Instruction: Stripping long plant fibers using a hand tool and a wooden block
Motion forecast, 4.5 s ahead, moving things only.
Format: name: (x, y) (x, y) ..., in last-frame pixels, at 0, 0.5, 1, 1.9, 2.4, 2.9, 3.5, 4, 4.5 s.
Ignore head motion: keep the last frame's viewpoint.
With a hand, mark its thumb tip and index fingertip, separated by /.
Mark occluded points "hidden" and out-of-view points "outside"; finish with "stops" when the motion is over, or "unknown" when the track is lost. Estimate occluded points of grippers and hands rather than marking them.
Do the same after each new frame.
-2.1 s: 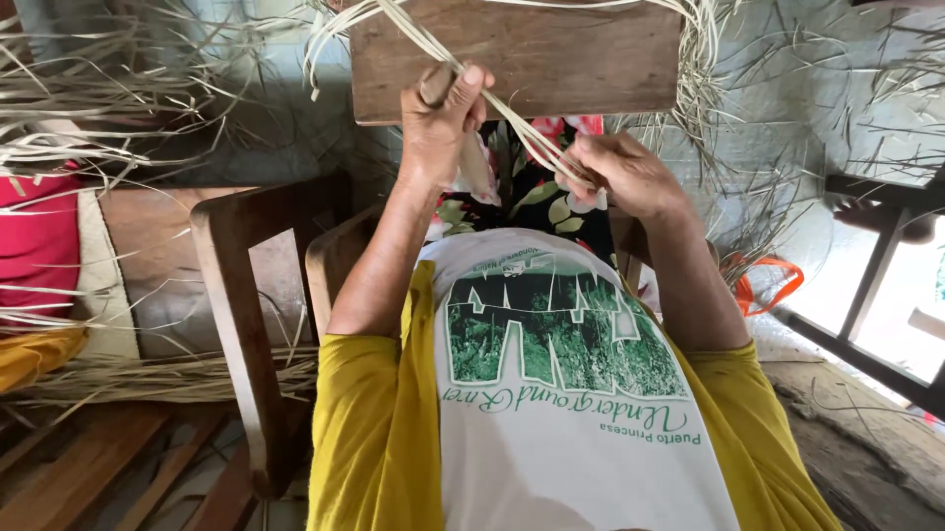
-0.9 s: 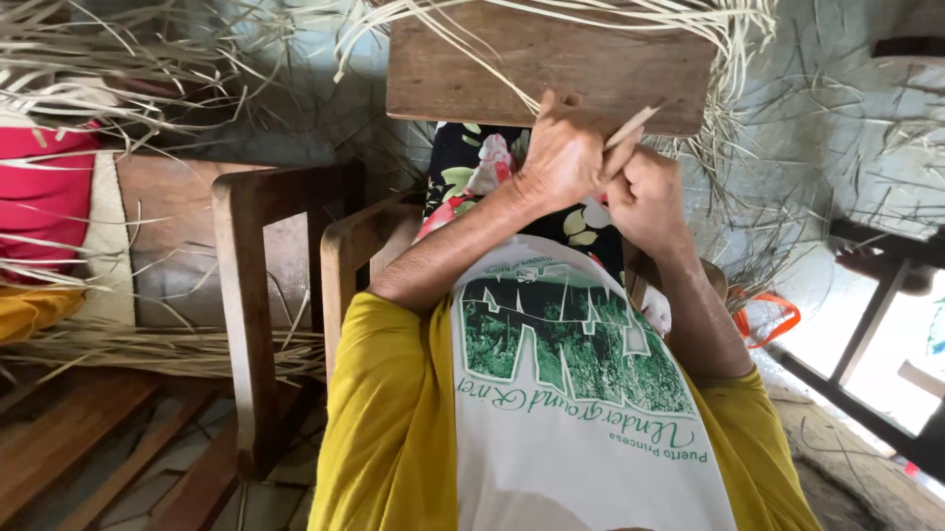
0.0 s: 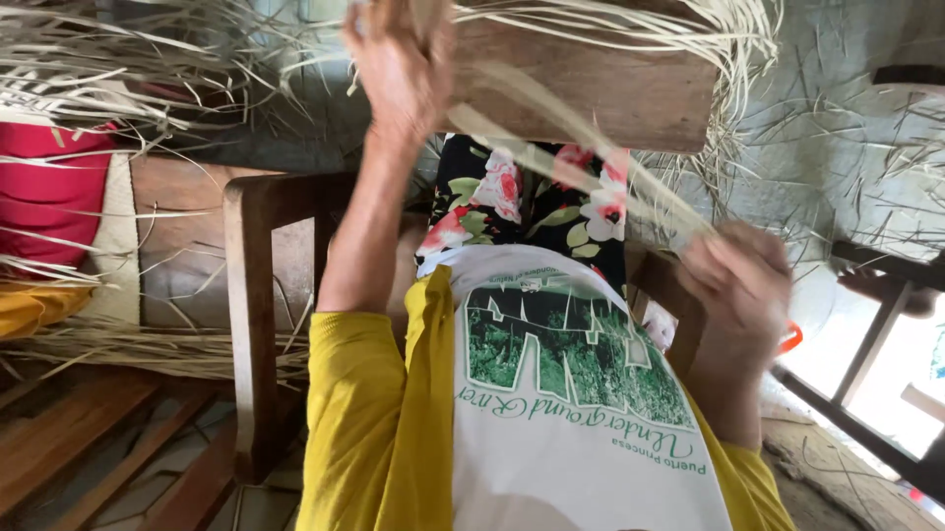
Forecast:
flat wooden scraping stick: (425, 32) (609, 184) (595, 147) (573, 90) (506, 67) (591, 134) (465, 35) (596, 148) (542, 107)
bunch of long pale fiber strips: (554, 133) (506, 91) (519, 117) (582, 156) (591, 140) (508, 125) (554, 100) (556, 131) (519, 106)
left hand: (448, 12)/(442, 14) (633, 153)/(628, 143) unknown
right hand: (716, 251)/(716, 250) (638, 194)/(640, 218) (638, 268)/(639, 296) (657, 301)/(651, 304) (779, 280)/(731, 259) (586, 167)/(607, 191) (684, 220)/(676, 243) (621, 190)/(613, 200) (616, 239)/(618, 254)

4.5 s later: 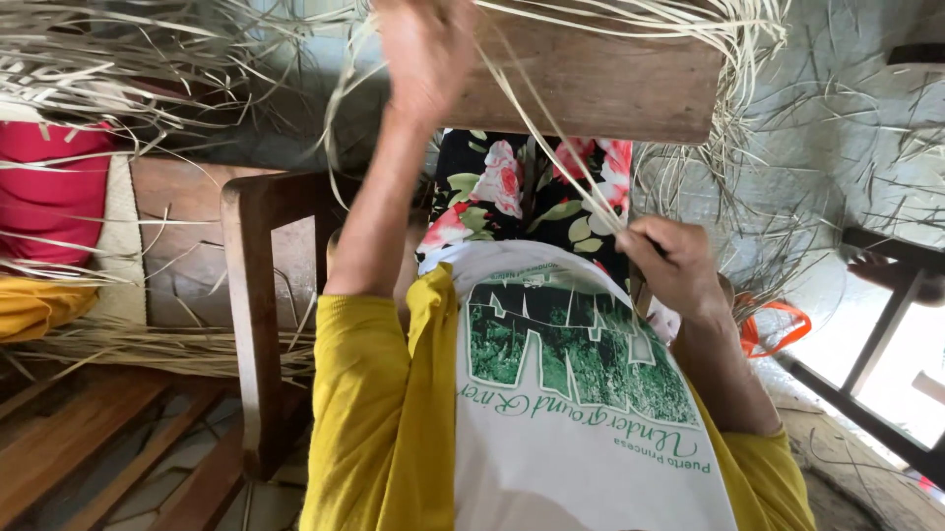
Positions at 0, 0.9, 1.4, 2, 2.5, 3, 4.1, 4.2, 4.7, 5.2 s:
flat wooden scraping stick: (544, 97) (477, 45) (615, 131) (471, 12) (615, 201) hidden (576, 97) (604, 123) (585, 95) (412, 19)
bunch of long pale fiber strips: (520, 96) (537, 98) (516, 119) (536, 123) (544, 119) (534, 117) (571, 149) (579, 150) (574, 157) (573, 115)
left hand: outside/(487, 37) (501, 20)/(486, 17) (633, 127)/(592, 154) outside/(472, 30) (644, 184)/(650, 159) unknown
right hand: (619, 232)/(621, 248) (720, 209)/(720, 192) (598, 173)/(607, 194) (660, 257)/(657, 284) (640, 183)/(637, 202) (613, 232)/(617, 249) (607, 168)/(618, 142) (582, 163)/(589, 169) (587, 185)/(582, 205) (723, 256)/(754, 238)

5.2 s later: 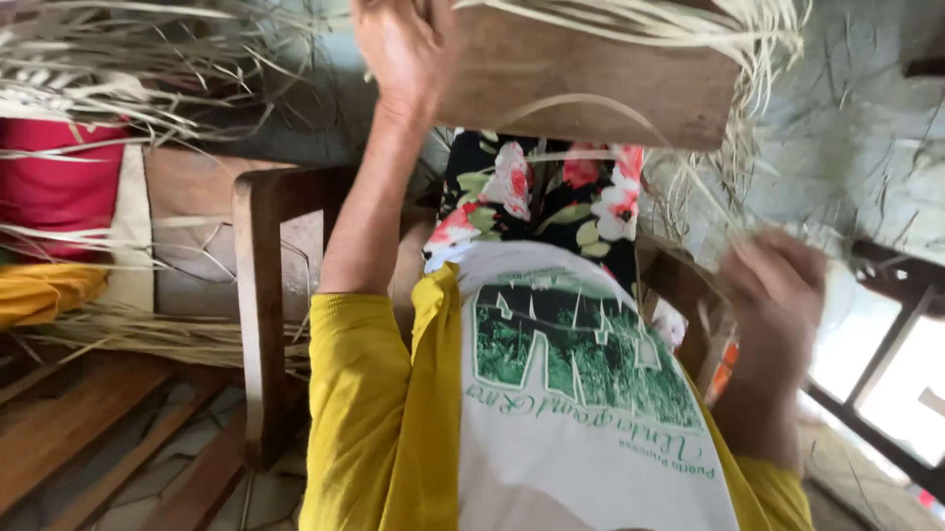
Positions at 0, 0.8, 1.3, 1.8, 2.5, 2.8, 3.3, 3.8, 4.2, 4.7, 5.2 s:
flat wooden scraping stick: (425, 18) (421, 12) (621, 177) (484, 75) (383, 120) (572, 189) (356, 19) (491, 41) (487, 53) (568, 95) (491, 56)
bunch of long pale fiber strips: (583, 118) (560, 142) (541, 135) (760, 26) (534, 157) (501, 139) (559, 73) (644, 4) outside hidden hidden
thin bunch of long pale fiber strips: hidden hidden hidden hidden hidden hidden hidden hidden hidden (642, 3) (563, 92)
left hand: outside/(427, 23) outside/(438, 18) (647, 181)/(612, 181) (494, 84)/(497, 95) (445, 136)/(445, 122) (578, 178)/(585, 188) (389, 10)/(398, 2) (518, 26)/outside (498, 64)/outside (624, 85)/(619, 80) (535, 25)/(524, 36)
right hand: (728, 265)/(760, 247) (661, 261)/(671, 290) (615, 213)/(608, 226) (850, 219)/(858, 218) (840, 215)/(845, 208) (627, 198)/(635, 170) (750, 163)/(750, 160) outside outside (684, 62)/(676, 72) (625, 188)/(608, 180)

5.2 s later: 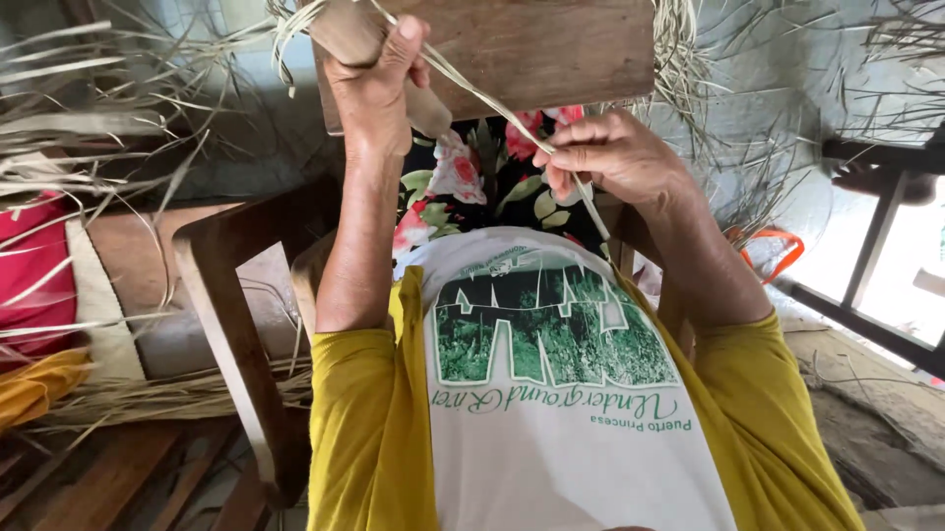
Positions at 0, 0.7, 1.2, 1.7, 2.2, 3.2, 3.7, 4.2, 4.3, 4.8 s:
flat wooden scraping stick: (381, 66) (473, 145) (317, 127) (252, 139) (515, 135) (452, 134) (322, 128) (507, 182) (511, 178) (342, 107)
thin bunch of long pale fiber strips: (465, 84) (446, 79) (402, 112) (449, 72) (423, 122) (494, 162) (525, 155) (447, 152) (451, 155) (431, 146)
left hand: (414, 25)/(409, 37) (524, 143)/(525, 138) (311, 83)/(322, 83) (242, 98)/(233, 110) (541, 128)/(541, 102) (465, 87)/(456, 125) (324, 81)/(324, 119) (536, 175)/(537, 141) (536, 166)/(538, 135) (350, 84)/(352, 94)
right hand: (555, 164)/(537, 159) (535, 162)/(519, 176) (591, 162)/(586, 176) (563, 137)/(562, 157) (537, 152)/(544, 178) (668, 254)/(668, 247) (896, 207)/(903, 205) (541, 149)/(552, 163) (542, 143)/(551, 158) (518, 208)/(525, 233)

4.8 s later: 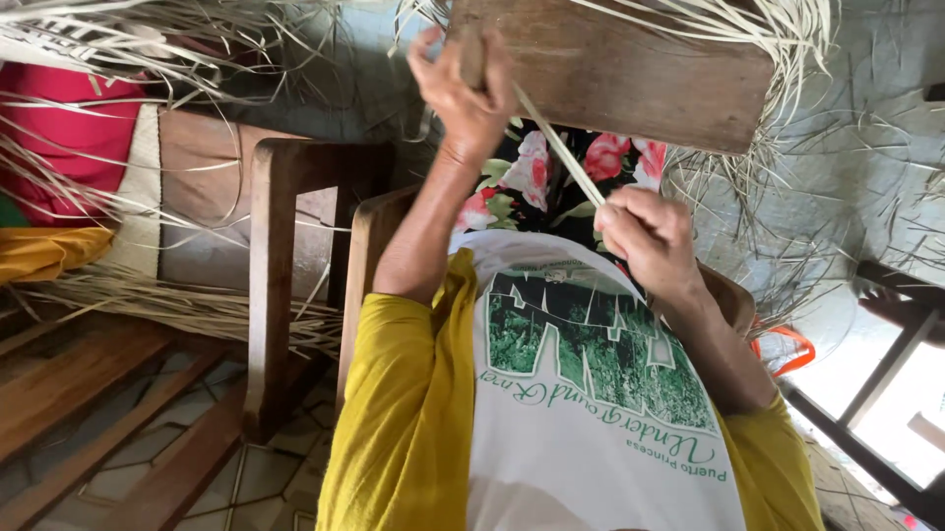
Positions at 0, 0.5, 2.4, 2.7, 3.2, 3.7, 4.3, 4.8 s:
flat wooden scraping stick: (471, 66) (418, 28) (372, 22) (624, 189) (480, 37) (559, 89) (635, 140) (491, 79)
thin bunch of long pale fiber strips: (543, 127) (514, 86) (577, 68) (550, 121) (556, 121) (525, 109) (551, 133) (624, 194)
left hand: (486, 48)/(487, 57) (427, 15)/(420, 8) (400, 4)/(381, 31) (661, 190)/(667, 159) (518, 15)/(512, 66) unknown
right hand: (606, 209)/(605, 236) (635, 229)/(631, 243) (858, 249)/(854, 269) (667, 160)/(676, 180) (627, 236)/(625, 262) (624, 220)/(625, 230) (631, 210)/(630, 228) (870, 365)/(862, 368)

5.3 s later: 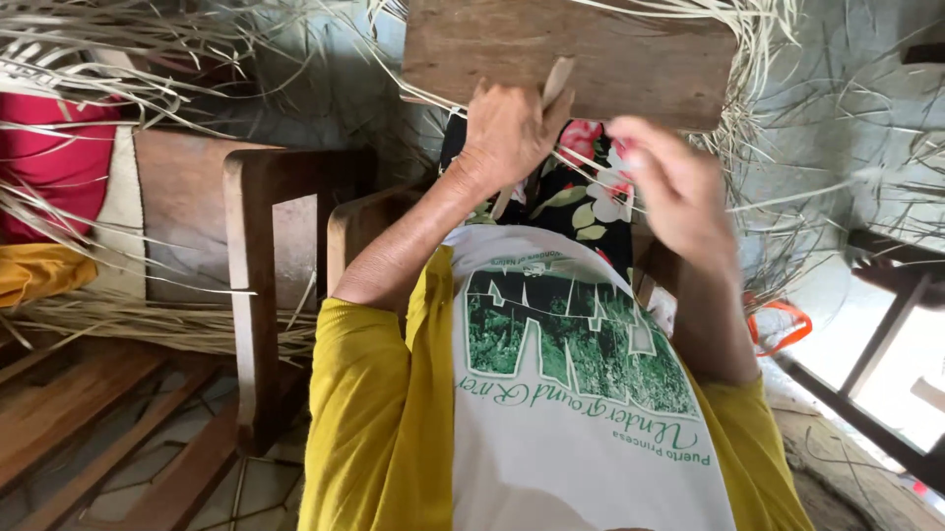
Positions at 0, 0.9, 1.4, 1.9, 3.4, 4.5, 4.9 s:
flat wooden scraping stick: (533, 133) (537, 142) (470, 117) (606, 144) hidden hidden (607, 159)
thin bunch of long pale fiber strips: (579, 162) (579, 158) (542, 138) (524, 134) (530, 115) (516, 82) (532, 107)
left hand: (568, 92)/(534, 133) (575, 104)/(550, 142) (507, 72)/(505, 108) (622, 134)/(591, 150) unknown
right hand: (633, 159)/(611, 136) (622, 173)/(618, 190) (690, 199)/(691, 181) (590, 170)/(607, 191) (698, 219)/(697, 209) (625, 220)/(629, 235) (610, 181)/(635, 212)

